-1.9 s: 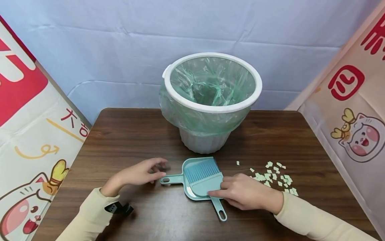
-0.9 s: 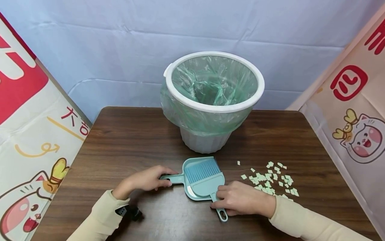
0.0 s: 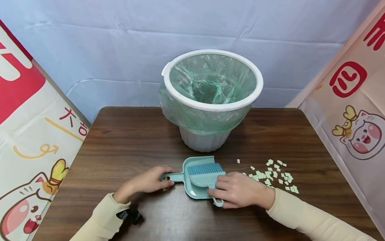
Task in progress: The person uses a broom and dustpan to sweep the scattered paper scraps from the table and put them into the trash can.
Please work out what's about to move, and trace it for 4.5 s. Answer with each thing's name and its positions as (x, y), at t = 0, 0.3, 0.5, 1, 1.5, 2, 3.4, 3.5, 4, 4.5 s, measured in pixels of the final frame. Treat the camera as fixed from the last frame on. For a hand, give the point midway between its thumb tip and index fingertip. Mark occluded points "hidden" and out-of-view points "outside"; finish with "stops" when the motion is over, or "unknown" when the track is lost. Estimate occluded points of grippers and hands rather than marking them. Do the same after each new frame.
light teal hand brush: (206, 177) (205, 174) (205, 173) (224, 149) (242, 141) (246, 142) (248, 168) (249, 166) (254, 185) (251, 184)
right hand: (216, 197) (214, 188) (216, 183) (240, 153) (257, 142) (260, 142) (258, 161) (260, 160) (260, 171) (257, 169)

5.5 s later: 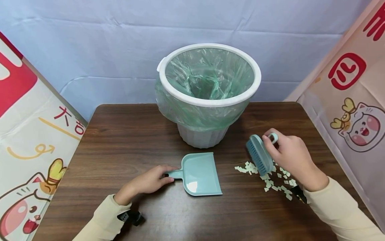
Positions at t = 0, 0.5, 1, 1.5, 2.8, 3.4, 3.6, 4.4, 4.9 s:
light teal hand brush: (260, 153) (262, 168) (246, 163) (242, 147) (253, 164) (243, 161) (246, 161) (232, 151) (241, 160)
pale green paper scraps: (269, 177) (252, 170) (238, 169) (256, 174) (240, 174) (233, 174) stops
right hand: (268, 139) (260, 149) (249, 151) (251, 143) (255, 151) (250, 148) (252, 148) (242, 155) (247, 154)

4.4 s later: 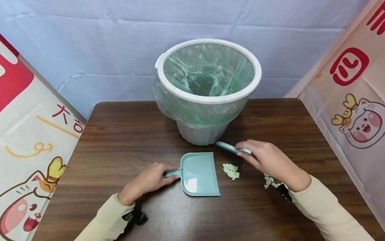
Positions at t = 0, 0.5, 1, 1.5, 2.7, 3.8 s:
light teal hand brush: (232, 149) (240, 157) (235, 160) (222, 165) (222, 156) (228, 150)
pale green paper scraps: (232, 171) (232, 171) (230, 171) (272, 182) stops
right hand: (242, 152) (247, 151) (240, 158) (222, 162) (232, 143) (240, 137)

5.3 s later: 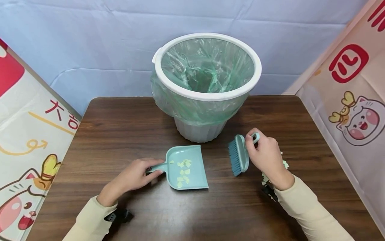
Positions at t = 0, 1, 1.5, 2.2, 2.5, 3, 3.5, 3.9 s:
light teal dustpan: (183, 167) (152, 156) (128, 138) (109, 108) (107, 86) (117, 62) (137, 40) (152, 35)
light teal hand brush: (241, 154) (254, 156) stops
left hand: (169, 167) (132, 158) (105, 143) (82, 110) (80, 90) (88, 66) (106, 40) (127, 33)
right hand: (252, 138) (266, 139) stops

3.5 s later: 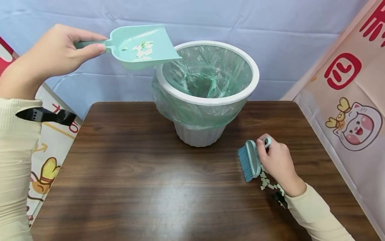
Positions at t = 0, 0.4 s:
light teal dustpan: (140, 47) (154, 42)
left hand: (110, 47) (130, 40)

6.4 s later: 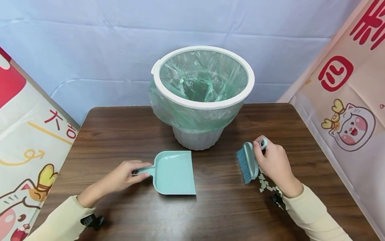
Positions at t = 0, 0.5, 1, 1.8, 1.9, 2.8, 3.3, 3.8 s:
light teal dustpan: (171, 173) (184, 174) (188, 179) stops
light teal hand brush: (249, 161) (249, 162) (251, 160) (274, 148) (275, 149) (263, 163) (250, 162) (249, 149)
pale green paper scraps: (266, 185) (266, 185) (266, 185) (266, 185) (266, 185) (264, 179) (252, 182) (260, 178)
left hand: (156, 170) (170, 173) (174, 177) stops
right hand: (258, 144) (258, 144) (259, 142) (284, 132) (283, 133) (265, 145) (253, 147) (256, 143)

